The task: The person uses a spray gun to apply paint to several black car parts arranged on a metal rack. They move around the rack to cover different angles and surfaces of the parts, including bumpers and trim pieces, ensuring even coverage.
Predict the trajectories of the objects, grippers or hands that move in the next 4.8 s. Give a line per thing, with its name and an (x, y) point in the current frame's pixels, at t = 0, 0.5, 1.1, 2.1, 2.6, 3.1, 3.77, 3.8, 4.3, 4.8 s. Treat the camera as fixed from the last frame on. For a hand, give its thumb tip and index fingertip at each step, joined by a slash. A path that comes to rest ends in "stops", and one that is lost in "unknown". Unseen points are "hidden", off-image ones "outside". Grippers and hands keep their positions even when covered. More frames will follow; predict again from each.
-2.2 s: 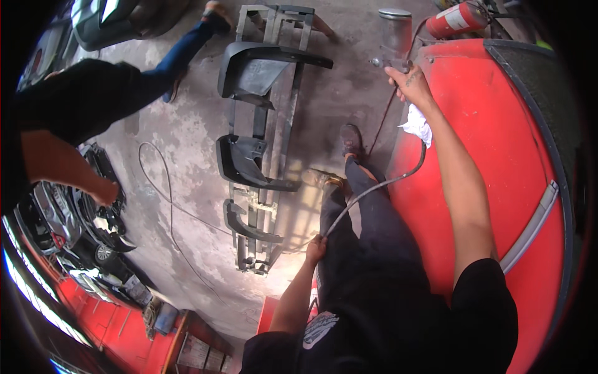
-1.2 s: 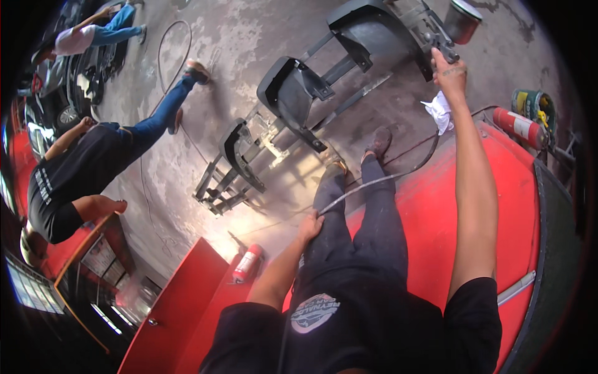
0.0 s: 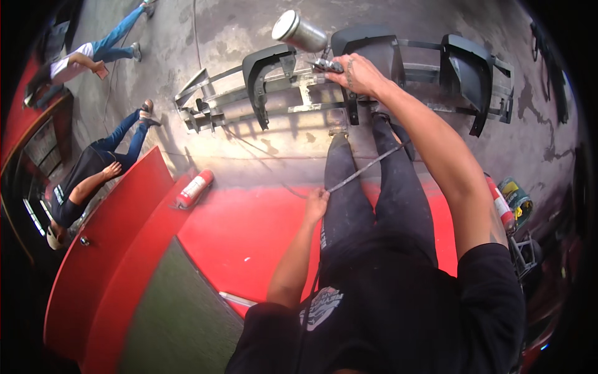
silver paint spray gun: (316, 51) (308, 76) (265, 70) (255, 146) (202, 102) (212, 127) (202, 131) (201, 125) (204, 123) (191, 96)
long dark air hose: (357, 174) (357, 182) (346, 184) (344, 194) (318, 188) (307, 194) (300, 191) stops
left hand: (327, 192)/(324, 192) (328, 200)/(321, 195) (329, 202)/(323, 200) (329, 203)/(325, 204) (329, 198)/(323, 199) (321, 202)/(317, 202) (319, 201)/(315, 201) (319, 201)/(315, 201) (322, 199)/(318, 199) (328, 197)/(324, 196)
right hand: (330, 75)/(337, 67) (324, 98)/(327, 89) (277, 88)/(277, 80) (275, 157)/(275, 150) (214, 117)/(214, 108) (222, 139)/(222, 130) (212, 141)/(214, 133) (211, 135)/(213, 128) (213, 133)/(214, 125) (204, 110)/(203, 101)

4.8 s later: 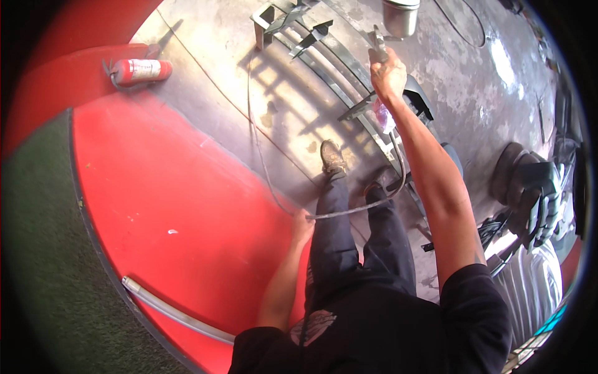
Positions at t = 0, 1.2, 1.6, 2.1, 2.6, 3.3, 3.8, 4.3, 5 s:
silver paint spray gun: (387, 36) (296, 57) (456, 121) (432, 125) (477, 178) (382, 6) hidden hidden hidden
long dark air hose: (346, 212) (343, 206) (348, 219) (342, 227) (344, 220) (181, 145) hidden hidden hidden
left hand: (313, 220)/(308, 216) (314, 217)/(308, 214) (306, 216)/(300, 210) (289, 218)/(284, 212) (287, 211)/(282, 204) (164, 88)/(167, 83) outside unknown
right hand: (373, 56)/(377, 50) (304, 86)/(302, 74) (435, 132)/(438, 134) (421, 145)/(423, 146) (464, 179)/(459, 181) (337, 47)/(342, 67) unknown

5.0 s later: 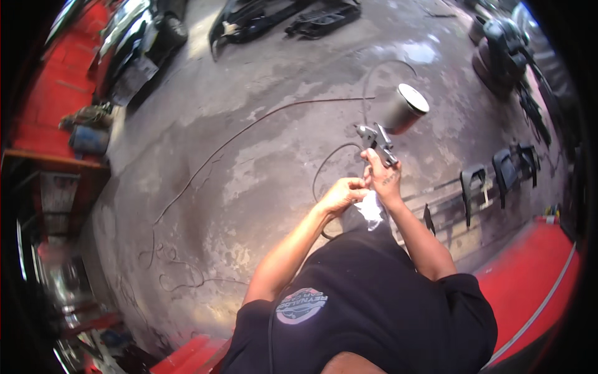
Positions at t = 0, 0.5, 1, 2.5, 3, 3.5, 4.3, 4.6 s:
silver paint spray gun: (387, 131) (411, 81) (448, 110) (461, 197) (454, 226) (463, 227) (469, 241) (453, 226)
long dark air hose: (329, 157) (380, 98) (402, 74) (406, 104) (411, 122) (409, 141) (418, 157) (413, 137)
left hand: (368, 193)/(369, 190) (377, 127)/(384, 125) (405, 112)/(409, 119) (399, 91)/(400, 94) (396, 96)/(400, 99) (397, 107)/(401, 111) (401, 119)/(405, 122) (402, 103)/(406, 106)
right hand: (370, 151)/(364, 156) (393, 87)/(393, 94) (431, 98)/(430, 105) (458, 185)/(455, 190) (457, 216)/(452, 220) (461, 214)/(456, 217) (469, 234)/(465, 238) (452, 215)/(449, 218)

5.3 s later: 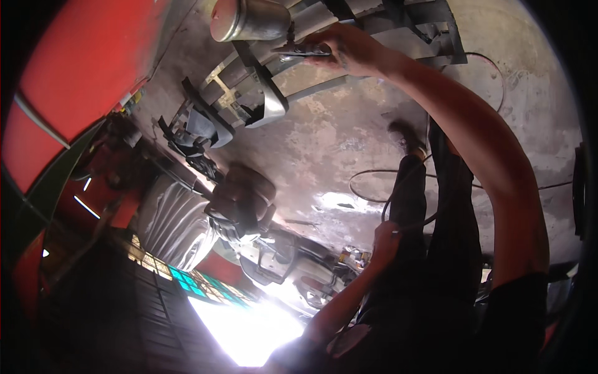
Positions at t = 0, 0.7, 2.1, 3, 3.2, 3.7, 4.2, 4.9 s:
silver paint spray gun: (285, 37) (317, 85) (302, 163) (274, 178) (279, 174) (296, 162) (341, 148) (290, 156)
long dark air hose: (419, 224) (416, 244) (359, 260) (313, 246) (310, 240) (314, 227) (327, 221) (317, 222)
left hand: (398, 233)/(396, 226) (389, 238)/(387, 232) (366, 221)/(368, 217) (316, 218)/(317, 212) (310, 216)/(311, 210) (302, 209)/(303, 203) stops
right hand: (308, 62)/(304, 50) (339, 111)/(337, 98) (298, 175)/(306, 167) (277, 191)/(280, 181) (280, 187)/(287, 180) (299, 174)/(303, 165) (334, 156)/(340, 148) (292, 169)/(293, 161)

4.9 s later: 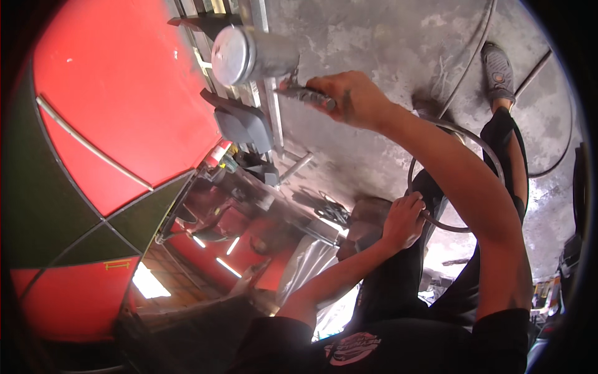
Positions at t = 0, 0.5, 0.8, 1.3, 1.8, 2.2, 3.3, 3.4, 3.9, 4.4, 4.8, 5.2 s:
silver paint spray gun: (288, 77) (272, 81) (276, 133) (212, 122) (178, 122) (191, 112) (164, 95) (162, 96) (198, 93) (236, 169) (238, 165) (258, 194)
long dark air hose: (448, 228) (439, 244) (436, 235) (403, 231) (356, 222) (350, 218) (210, 132) (218, 135) (329, 211) (363, 278) (367, 288) (373, 286)
left hand: (423, 216)/(422, 207) (426, 217)/(424, 211) (427, 216)/(424, 208) (429, 210)/(424, 204) (422, 204)/(417, 198) (436, 214)/(431, 206) (433, 198)/(422, 165) (434, 200)/(426, 174) (434, 224)/(426, 212) (400, 235)/(400, 227) (388, 231)/(390, 225) (399, 243)/(402, 235)
right hand: (314, 102)/(312, 90) (292, 105)/(290, 89) (298, 143)/(299, 130) (231, 128)/(228, 112) (188, 128)/(189, 112) (198, 119)/(201, 101) (168, 97)/(171, 88) (164, 100)/(168, 91) (205, 95)/(207, 83) (250, 183)/(248, 175) (257, 183)/(258, 172) (272, 207)/(272, 198)

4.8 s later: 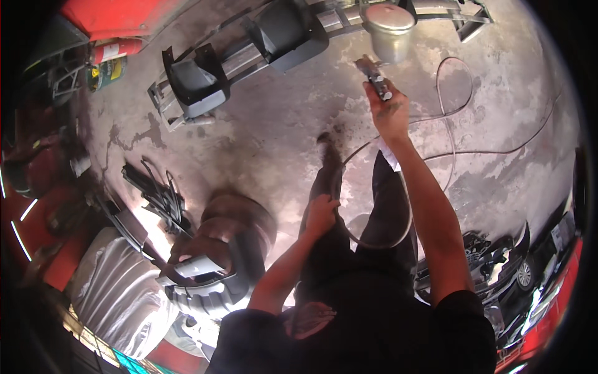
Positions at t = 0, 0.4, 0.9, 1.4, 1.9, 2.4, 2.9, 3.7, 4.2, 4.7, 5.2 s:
silver paint spray gun: (379, 64) (291, 94) (374, 89) (327, 95) (266, 100) (258, 97) (219, 52) (323, 107) (328, 120) (408, 81) (385, 83)
long dark air hose: (366, 246) (356, 252) (363, 264) (334, 247) (322, 221) (321, 211) (312, 190) (315, 228) (320, 227) (360, 222) (332, 229)
left hand: (331, 213)/(336, 206) (328, 229)/(334, 221) (329, 234)/(335, 227) (311, 233)/(314, 225) (299, 221)/(301, 212) (301, 214)/(300, 207) (300, 209)/(300, 201) (291, 214)/(294, 206) (291, 211)/(295, 203) (321, 207)/(323, 199) (293, 199)/(301, 191)
right hand: (363, 86)/(369, 82) (296, 120)/(300, 111) (353, 108)/(358, 103) (317, 109)/(322, 101) (270, 118)/(273, 105) (269, 111)/(269, 98) (227, 62)/(233, 55) (317, 119)/(324, 112) (328, 141)/(333, 129) (402, 97)/(406, 91) (377, 97)/(378, 97)

